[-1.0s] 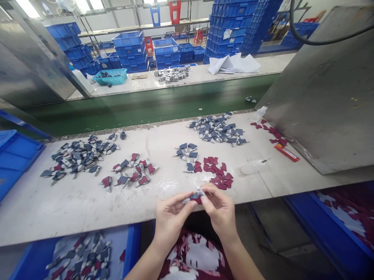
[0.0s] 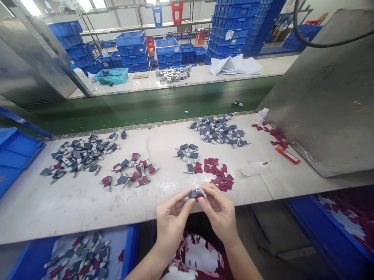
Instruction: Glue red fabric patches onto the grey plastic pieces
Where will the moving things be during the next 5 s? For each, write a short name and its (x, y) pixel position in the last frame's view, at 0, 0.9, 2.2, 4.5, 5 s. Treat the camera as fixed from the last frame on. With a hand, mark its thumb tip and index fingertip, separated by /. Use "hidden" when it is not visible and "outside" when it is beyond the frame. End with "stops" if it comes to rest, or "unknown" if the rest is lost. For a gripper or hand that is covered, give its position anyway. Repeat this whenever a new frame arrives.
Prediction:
grey plastic piece with red patch: (196, 194) (194, 194) (196, 208) hidden hidden
grey plastic piece: (237, 103) (237, 103) (237, 103) (173, 110) (183, 138)
translucent white glue bottle: (254, 169) (254, 169) (254, 169) (254, 169) (250, 180)
left hand: (205, 199)/(202, 190) (200, 198)/(201, 189) (202, 209)/(207, 202) (179, 113)/(183, 108) (191, 138)/(191, 135)
right hand: (206, 196)/(202, 189) (207, 192)/(202, 185) (204, 208)/(200, 207) unknown

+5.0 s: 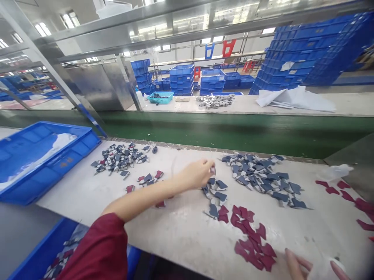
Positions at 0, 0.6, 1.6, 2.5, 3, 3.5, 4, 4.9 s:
grey plastic piece: (212, 169) (203, 222) (201, 218) (200, 218) (200, 218) (200, 219) (201, 219) (201, 215)
translucent white glue bottle: (305, 267) outside (229, 238) (234, 249) (224, 242) (223, 243) (232, 245) (297, 244)
left hand: (221, 171)/(221, 167) (209, 227)/(211, 220) (206, 222)/(207, 218) stops

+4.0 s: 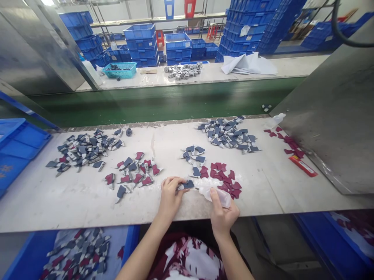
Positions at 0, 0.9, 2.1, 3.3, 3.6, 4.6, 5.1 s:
grey plastic piece: (188, 185) (187, 181) (182, 180) (190, 184) (193, 186) (201, 201) (200, 205)
translucent white glue bottle: (215, 194) (257, 176) (251, 174) stops
red fabric patch: hidden hidden (202, 171) (194, 184) (195, 191) (201, 207) (199, 212)
left hand: (192, 186)/(194, 182) (192, 185)/(193, 181) (191, 183)/(189, 177) (199, 187)/(196, 179) (202, 192)/(198, 182) (210, 208)/(207, 198) (208, 213)/(204, 202)
right hand: (220, 189)/(219, 192) (254, 173)/(285, 171) (211, 174)/(211, 174) (203, 187)/(201, 186) (207, 190)/(203, 182) (213, 200)/(204, 194) (210, 204)/(203, 197)

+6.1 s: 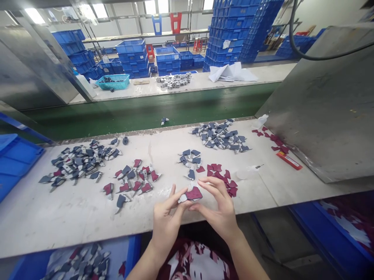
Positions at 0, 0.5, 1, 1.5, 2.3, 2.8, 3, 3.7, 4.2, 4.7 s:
grey plastic piece: (191, 196) (190, 197) (209, 197) (232, 189) (215, 191) (162, 189) (158, 193) stops
grey plastic piece: (164, 121) (164, 121) (148, 122) (153, 122) (153, 199) (139, 200) (150, 197) (190, 192) stops
translucent white glue bottle: (245, 173) (245, 173) (245, 173) (245, 173) (245, 173) (245, 173) (245, 173) (236, 183) (215, 193) (215, 192)
red fabric patch: (194, 194) (192, 195) (209, 192) (231, 181) (219, 184) (171, 191) (158, 193) stops
left hand: (195, 198)/(198, 186) (199, 199)/(202, 193) (161, 126)/(158, 124) (158, 125)/(160, 123) (157, 193)/(163, 195) (150, 201)/(150, 196) (160, 200)/(158, 192) (195, 192)/(197, 188) stops
right hand: (200, 199)/(204, 181) (202, 192)/(195, 194) (215, 192)/(215, 192) (251, 192)/(233, 184) (230, 190)/(215, 191) (169, 190)/(163, 187) (173, 194)/(168, 186) (230, 181)/(243, 169) (216, 189)/(215, 185) (216, 188)/(215, 186)

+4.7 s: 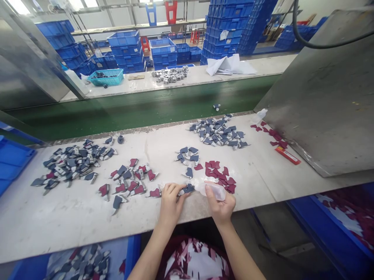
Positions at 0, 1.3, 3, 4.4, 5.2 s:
grey plastic piece: (188, 189) (187, 189) (188, 183) (189, 187) (201, 191)
grey plastic piece: (217, 107) (217, 107) (176, 109) hidden hidden
translucent white glue bottle: (213, 191) (209, 194) (255, 172) stops
red fabric patch: hidden hidden hidden (211, 182) (201, 196)
left hand: (194, 190)/(195, 186) (195, 190)/(195, 186) (186, 116)/(187, 114) (191, 187)/(193, 185) (210, 200)/(205, 191)
right hand: (214, 186)/(213, 184) (210, 189)/(209, 187) (241, 180)/(242, 176) (221, 179)/(216, 176) (216, 192)/(215, 193)

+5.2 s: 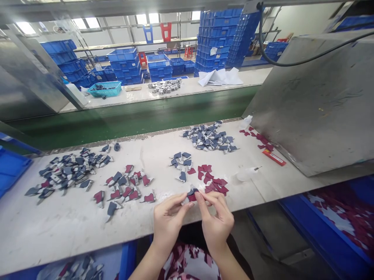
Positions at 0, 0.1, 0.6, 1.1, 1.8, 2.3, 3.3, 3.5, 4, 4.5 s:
grey plastic piece: (192, 193) (192, 193) (195, 200) (199, 205) (202, 208) (200, 208) (200, 209) (196, 206) (197, 205) (192, 198)
red fabric patch: (192, 198) (193, 198) (195, 204) (199, 211) (202, 213) hidden hidden hidden hidden hidden
left hand: (201, 201)/(196, 193) (201, 202)/(197, 195) (201, 206)/(199, 198) (205, 210)/(201, 204) (212, 214)/(211, 205) (209, 214)/(206, 204) (209, 215)/(206, 207) (207, 213)/(202, 203) (206, 210)/(203, 203) (201, 203)/(198, 194)
right hand: (206, 193)/(205, 195) (207, 194)/(205, 195) (209, 199)/(204, 189) (212, 205)/(209, 198) (214, 206)/(214, 202) (210, 209)/(211, 199) (208, 208)/(208, 201) (204, 205)/(203, 195) (206, 203)/(204, 196) (204, 198)/(199, 186)

